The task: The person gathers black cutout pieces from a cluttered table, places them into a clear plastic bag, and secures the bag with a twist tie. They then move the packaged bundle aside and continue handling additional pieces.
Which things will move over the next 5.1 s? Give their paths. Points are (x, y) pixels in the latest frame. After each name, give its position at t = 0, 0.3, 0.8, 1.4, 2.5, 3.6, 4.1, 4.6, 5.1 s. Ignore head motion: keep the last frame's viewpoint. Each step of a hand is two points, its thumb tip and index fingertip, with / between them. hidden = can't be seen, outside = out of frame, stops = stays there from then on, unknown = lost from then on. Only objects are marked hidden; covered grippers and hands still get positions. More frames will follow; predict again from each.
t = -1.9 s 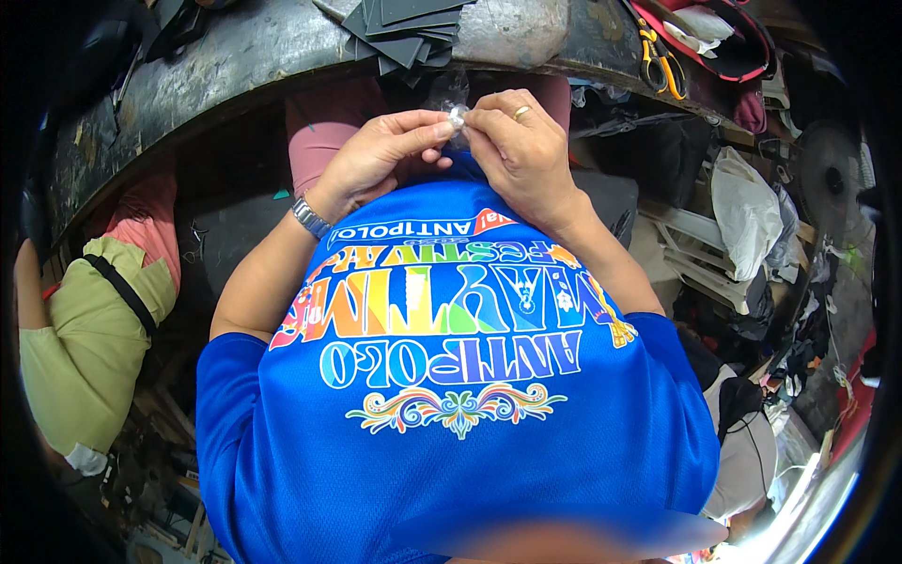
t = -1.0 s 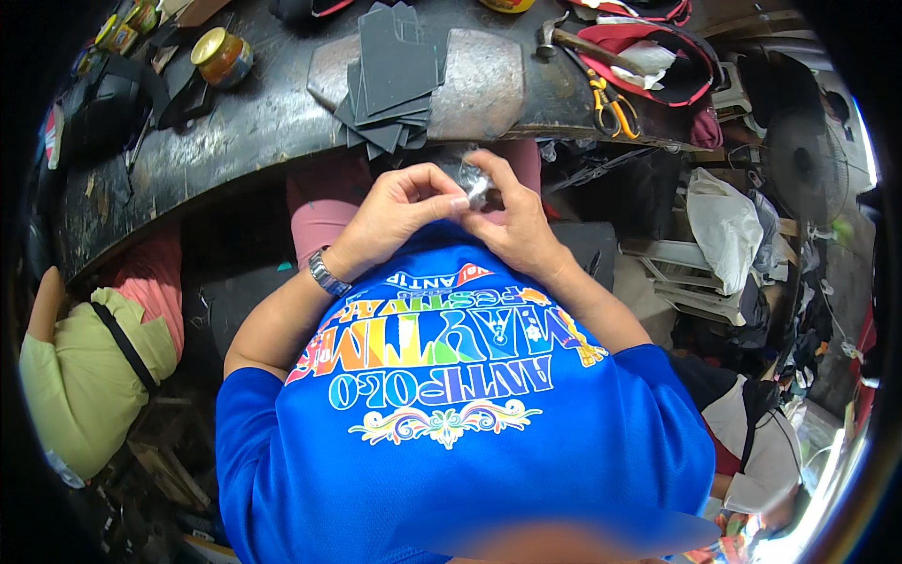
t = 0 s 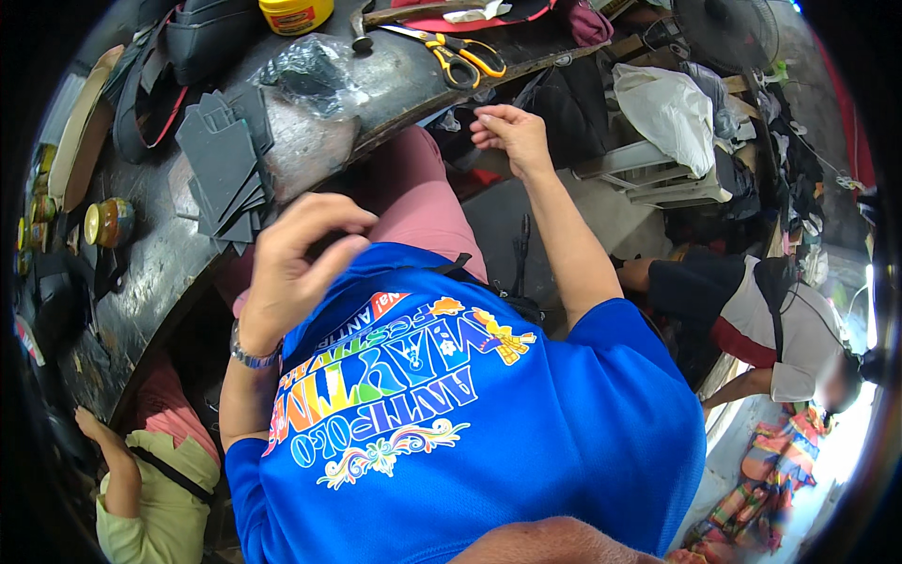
left hand: (351, 244)/(355, 222) (426, 233)/(435, 216) (453, 220)/(455, 212) (458, 169)/(458, 170) (480, 180)/(476, 189) (463, 169)/(465, 174) (458, 169)/(459, 174) (452, 174)/(451, 179) (442, 174)/(440, 181)
right hand: (480, 116)/(475, 112) (514, 128)/(512, 137) (504, 107)/(501, 108) (497, 139)/(495, 143) (481, 156)/(485, 165) (500, 185)/(496, 182) (501, 191)/(497, 173) (505, 161)/(506, 157) (529, 100)/(529, 95)

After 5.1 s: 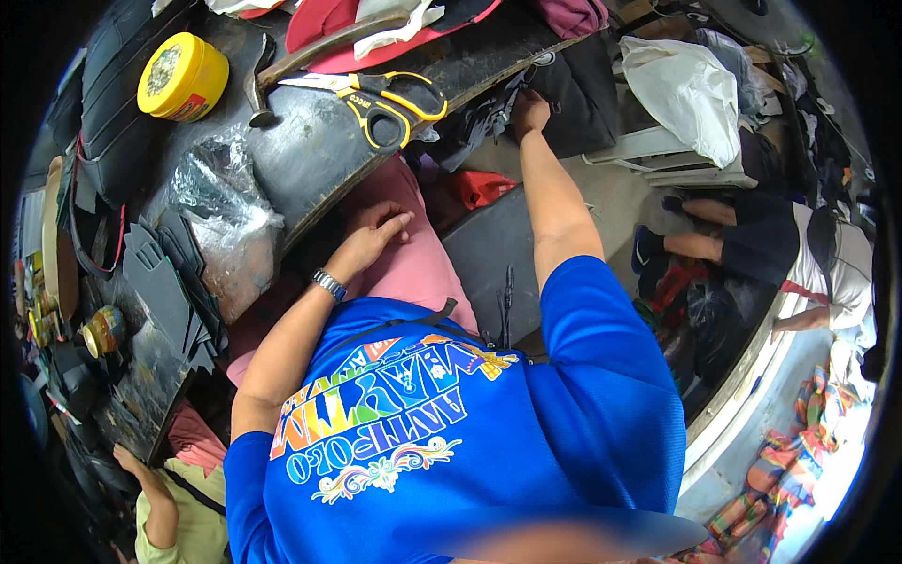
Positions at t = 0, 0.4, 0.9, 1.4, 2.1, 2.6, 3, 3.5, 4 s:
thin dark tying strip: hidden hidden (508, 173) (504, 244) (325, 242) (322, 244) (341, 241) (335, 250) (329, 252)
left hand: (406, 216)/(408, 219) (410, 214)/(413, 215) (421, 208)/(424, 202) (454, 247)/(465, 235) (332, 277)/(346, 257) (326, 269)/(335, 259) (347, 275)/(349, 266) (332, 266)/(336, 253) (329, 267)/(338, 260)
right hand: (517, 91)/(517, 85) (509, 92)/(513, 93) (494, 155)/(492, 159) (484, 209)/(470, 220) (360, 285)/(356, 275) (350, 278)/(348, 269) (349, 261)/(348, 257) (346, 266)/(344, 263) (337, 277)/(339, 263)

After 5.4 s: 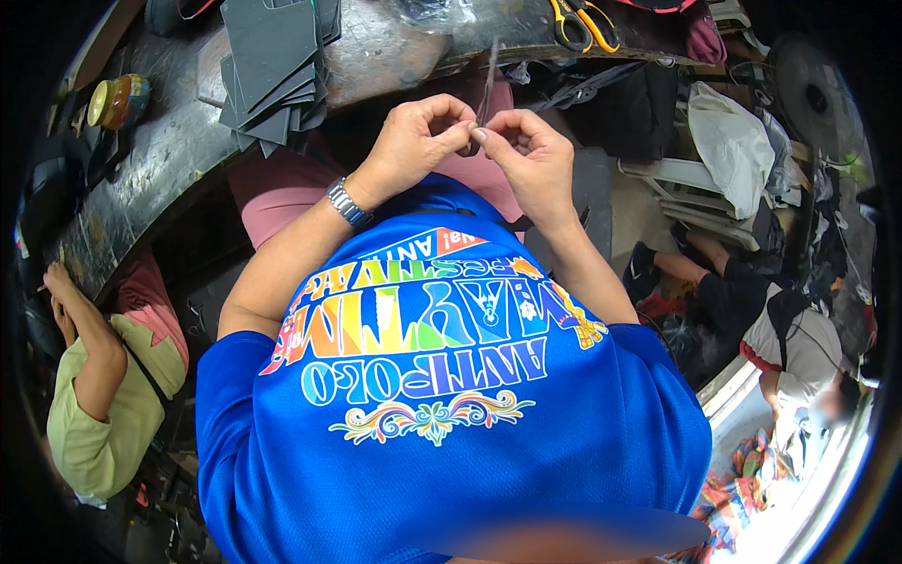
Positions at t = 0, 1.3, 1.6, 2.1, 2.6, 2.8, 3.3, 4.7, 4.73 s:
thin dark tying strip: (485, 102) (482, 106) (482, 108) (506, 147) (547, 151) (646, 151) (597, 130) (578, 98) (581, 100)
grey torn-off strip: hidden hidden hidden hidden (476, 103) (246, 198) (589, 131) (550, 82) (553, 81)
left hand: (470, 125)/(470, 128) (473, 134)/(468, 134) (477, 135)/(469, 137) (489, 160)/(479, 168) (344, 125)/(354, 126) (78, 196)/(83, 166) (546, 136)/(539, 138) (550, 86)/(547, 92) (548, 87)/(546, 94)
right hand: (484, 135)/(486, 129) (484, 137)/(479, 132) (486, 138)/(487, 131) (514, 117)/(514, 117) (632, 109)/(631, 106) (668, 153)/(671, 152) (605, 123)/(602, 123) (589, 93)/(588, 95) (596, 98)/(596, 99)

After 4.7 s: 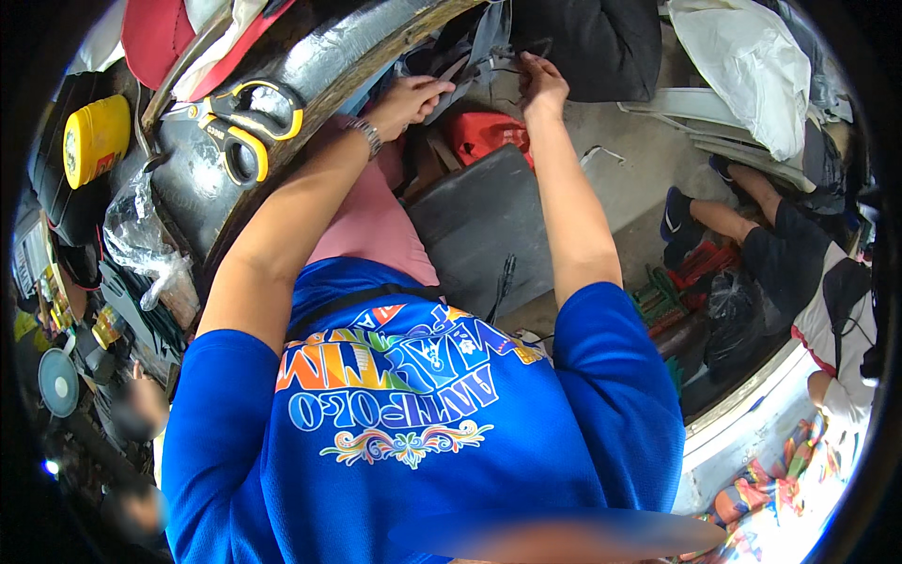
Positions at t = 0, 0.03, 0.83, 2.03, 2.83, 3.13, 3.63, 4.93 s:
stack of black cutout pieces: (138, 307) (138, 307) (138, 307) (138, 307) (138, 307) (138, 307) (150, 266) (167, 346)
thin dark tying strip: (507, 68) (511, 70) (474, 72) (496, 89) (262, 309) (211, 344) (181, 281) hidden
left hand: (448, 81)/(456, 85) (445, 86)/(454, 90) (446, 69)/(464, 93) (398, 153)/(404, 136) (255, 348)/(207, 286) (204, 346)/(212, 335) (136, 292)/(132, 264) (171, 363)/(166, 309)
right hand: (519, 55)/(519, 58) (530, 58)/(529, 60) (464, 72)/(459, 65) (520, 82)/(516, 75) (295, 306)/(279, 315) (216, 346)/(201, 344) (144, 252)/(146, 245) (157, 299)/(144, 291)

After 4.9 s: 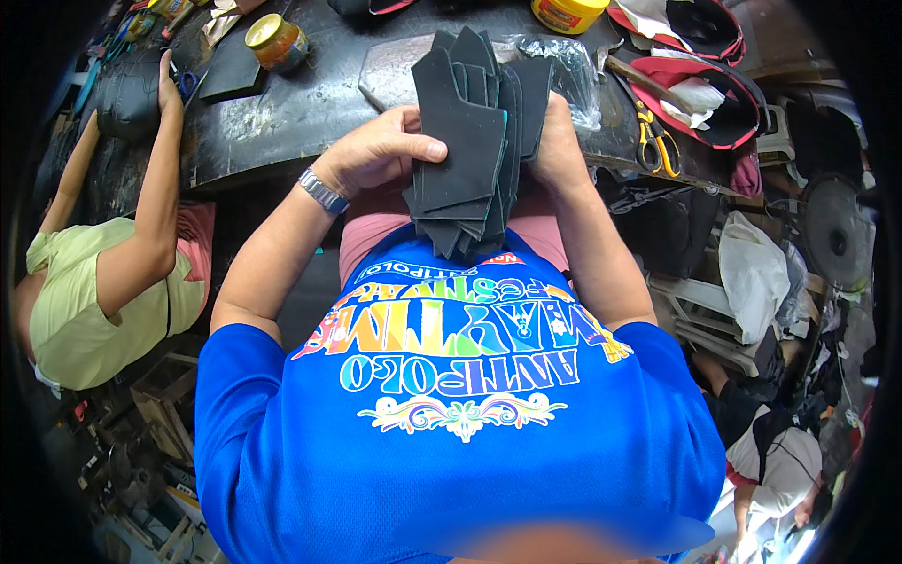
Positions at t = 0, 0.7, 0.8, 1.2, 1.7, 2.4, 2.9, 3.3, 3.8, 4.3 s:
stack of black cutout pieces: (468, 138) (474, 113) (474, 112) (477, 113) (474, 126) (483, 134) stops
thin dark tying strip: hidden hidden hidden (543, 116) (465, 104) (467, 90) (470, 95) (472, 100) (473, 107) (481, 105)
left hand: (442, 149)/(468, 121) (465, 122)/(443, 98) (468, 120)/(441, 101) (472, 119)/(443, 99) (483, 126)/(452, 101) (444, 86)/(443, 77) (465, 112)/(474, 101) (467, 92)/(468, 90) (467, 104)/(476, 73) (470, 103)/(471, 94)
right hand: (489, 111)/(485, 92) (526, 122)/(528, 123) (515, 111)/(520, 110) (566, 103)/(572, 104) (464, 100)/(472, 95) (476, 104)/(485, 98) (476, 99)/(475, 95) (478, 107)/(477, 90) (485, 110)/(479, 104) (490, 109)/(489, 102)

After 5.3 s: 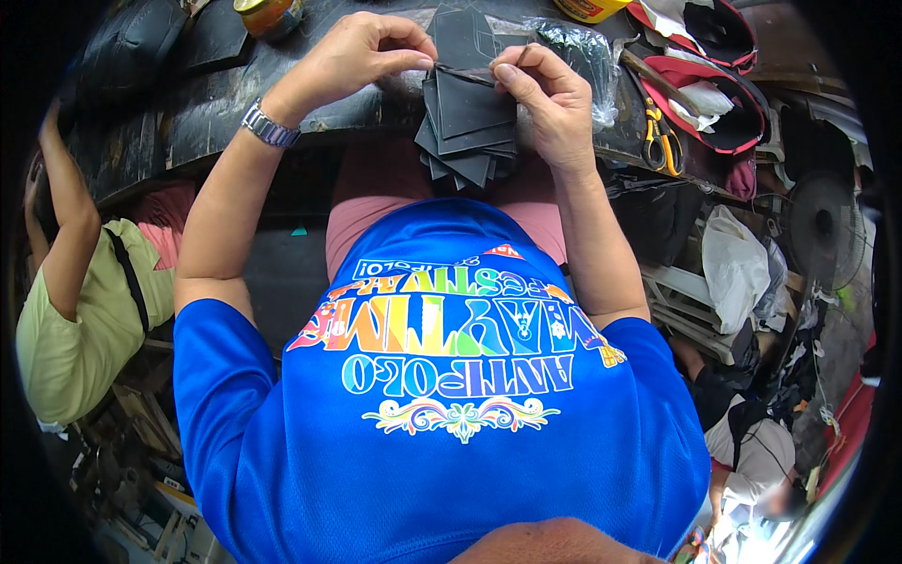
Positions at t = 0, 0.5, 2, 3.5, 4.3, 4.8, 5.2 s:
clear plastic bag of black pieces: (581, 59) (581, 59) (587, 71) (484, 78) (499, 85) stops
thin dark tying strip: (465, 73) (442, 76) (484, 93) hidden hidden hidden hidden
left hand: (426, 65)/(424, 60) (410, 72)/(407, 68) (447, 80)/(437, 80) (448, 81)/(447, 68) (457, 78)/(453, 64) stops
right hand: (496, 72)/(488, 65) (502, 88)/(485, 107) (592, 82)/(631, 51) (504, 129)/(490, 111) (527, 110)/(523, 105) (526, 137)/(513, 121) (501, 135)/(485, 117)

